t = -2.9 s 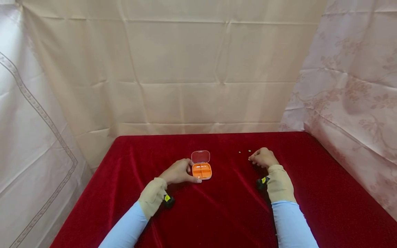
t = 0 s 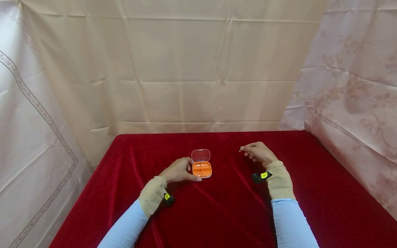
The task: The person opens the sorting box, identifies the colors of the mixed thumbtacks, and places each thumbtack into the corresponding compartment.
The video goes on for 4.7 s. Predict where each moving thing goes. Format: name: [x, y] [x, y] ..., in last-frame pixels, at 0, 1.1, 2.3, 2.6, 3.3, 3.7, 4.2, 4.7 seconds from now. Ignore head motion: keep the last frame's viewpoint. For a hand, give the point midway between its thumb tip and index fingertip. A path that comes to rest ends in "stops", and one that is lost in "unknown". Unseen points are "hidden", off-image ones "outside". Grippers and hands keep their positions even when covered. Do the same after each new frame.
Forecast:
yellow thumbtack: [242, 147] [235, 150] [229, 150] [228, 151] [225, 152] [223, 153] [222, 153] [220, 154]
right hand: [242, 150] [236, 151] [230, 151] [229, 152] [226, 153] [224, 154] [223, 154] [221, 155]

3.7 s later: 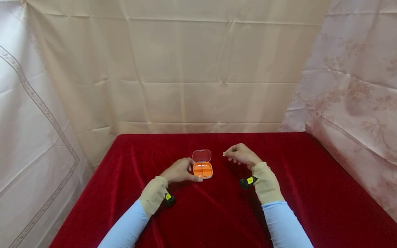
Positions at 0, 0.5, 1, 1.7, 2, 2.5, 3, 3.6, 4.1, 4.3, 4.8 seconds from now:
yellow thumbtack: [224, 154] [223, 154] [221, 155] [215, 158] [214, 159] [211, 161] [208, 161] [204, 164] [201, 164] stops
right hand: [226, 154] [224, 155] [222, 156] [216, 159] [215, 160] [212, 161] [209, 162] [204, 164] [202, 165] stops

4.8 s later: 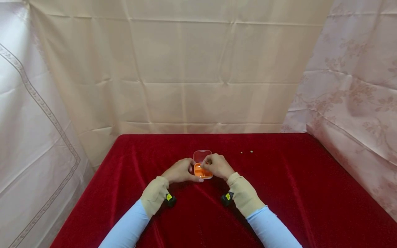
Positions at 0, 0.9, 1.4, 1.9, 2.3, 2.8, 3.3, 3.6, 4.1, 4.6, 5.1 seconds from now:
right hand: [203, 166] [202, 166] [206, 164] [212, 160] [219, 157] [229, 152] [241, 149] stops

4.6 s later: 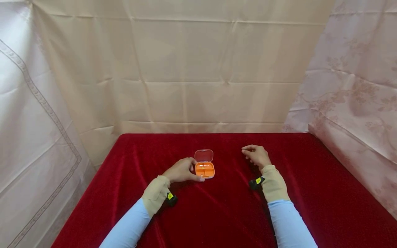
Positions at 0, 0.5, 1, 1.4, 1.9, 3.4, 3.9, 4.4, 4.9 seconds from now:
right hand: [243, 150] [244, 149] [244, 152] [244, 152] [245, 152] [252, 141] [250, 141] [246, 144] [245, 145]

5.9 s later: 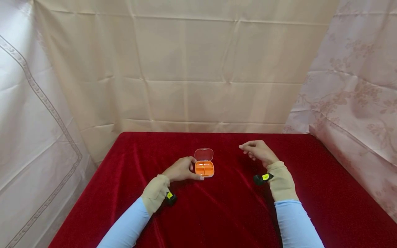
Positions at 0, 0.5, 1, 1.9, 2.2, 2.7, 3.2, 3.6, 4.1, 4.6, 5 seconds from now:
pale pink thumbtack: [240, 146] [239, 147] [235, 149] [230, 151] [228, 151] [225, 153] [223, 154] [221, 155] [219, 157] [216, 159] [214, 161]
right hand: [241, 147] [240, 148] [236, 150] [232, 152] [230, 153] [227, 154] [224, 155] [222, 156] [220, 157] [217, 160] [215, 162]

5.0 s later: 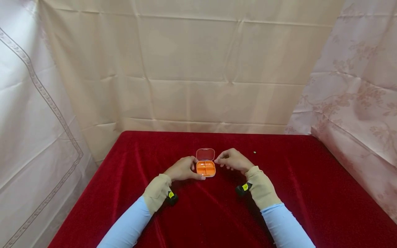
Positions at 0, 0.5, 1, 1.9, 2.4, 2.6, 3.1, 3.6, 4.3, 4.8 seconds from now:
right hand: [217, 162] [215, 164] [213, 165] [212, 165] [213, 163] [214, 162] [219, 159] [226, 155] [237, 150] [246, 147]

